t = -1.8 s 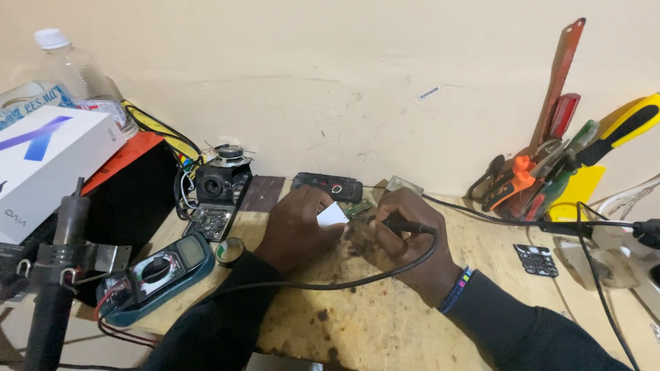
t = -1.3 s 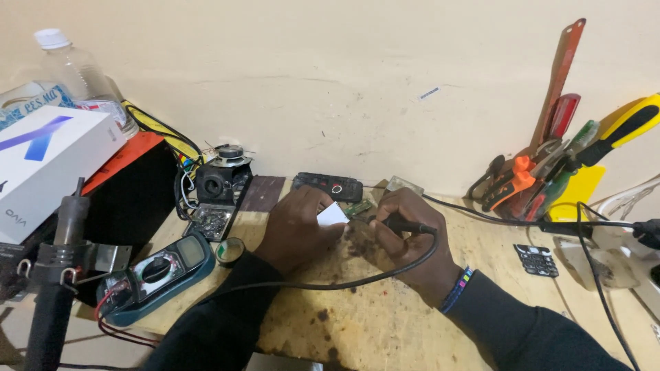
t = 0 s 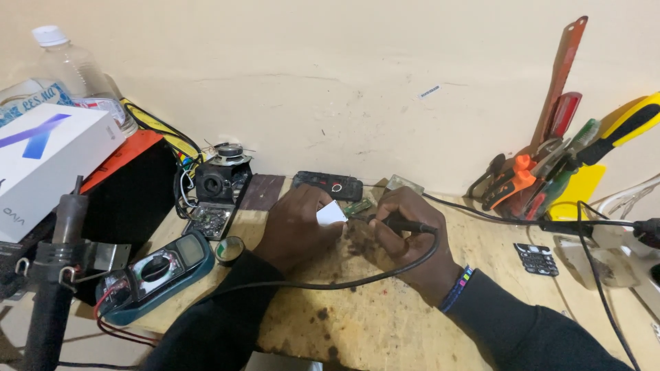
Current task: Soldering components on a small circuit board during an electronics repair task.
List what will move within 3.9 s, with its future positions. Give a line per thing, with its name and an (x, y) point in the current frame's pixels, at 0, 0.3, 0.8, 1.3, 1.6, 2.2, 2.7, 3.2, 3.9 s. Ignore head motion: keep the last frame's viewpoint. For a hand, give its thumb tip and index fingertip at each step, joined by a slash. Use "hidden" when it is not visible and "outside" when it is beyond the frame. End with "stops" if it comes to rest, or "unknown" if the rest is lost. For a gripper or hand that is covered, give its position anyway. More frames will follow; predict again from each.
black corded soldering iron: (397, 221) (397, 221) (398, 220) (401, 214) (406, 199) (417, 191) stops
small white-backed LCD screen: (331, 213) (331, 214) (331, 214) (333, 215) (354, 182) (381, 185) stops
left hand: (344, 223)/(331, 207) (343, 228)/(331, 210) (349, 225)/(330, 209) (344, 219)/(333, 209) (360, 185)/(351, 179) (385, 201)/(384, 200) (386, 220)/(391, 208) (389, 222)/(396, 211) (387, 216)/(396, 208)
right hand: (372, 218)/(380, 218) (371, 219)/(379, 219) (373, 219)/(381, 219) (382, 205)/(387, 212) (394, 192)/(398, 195) (404, 186)/(410, 187) (403, 190)/(407, 191) stops

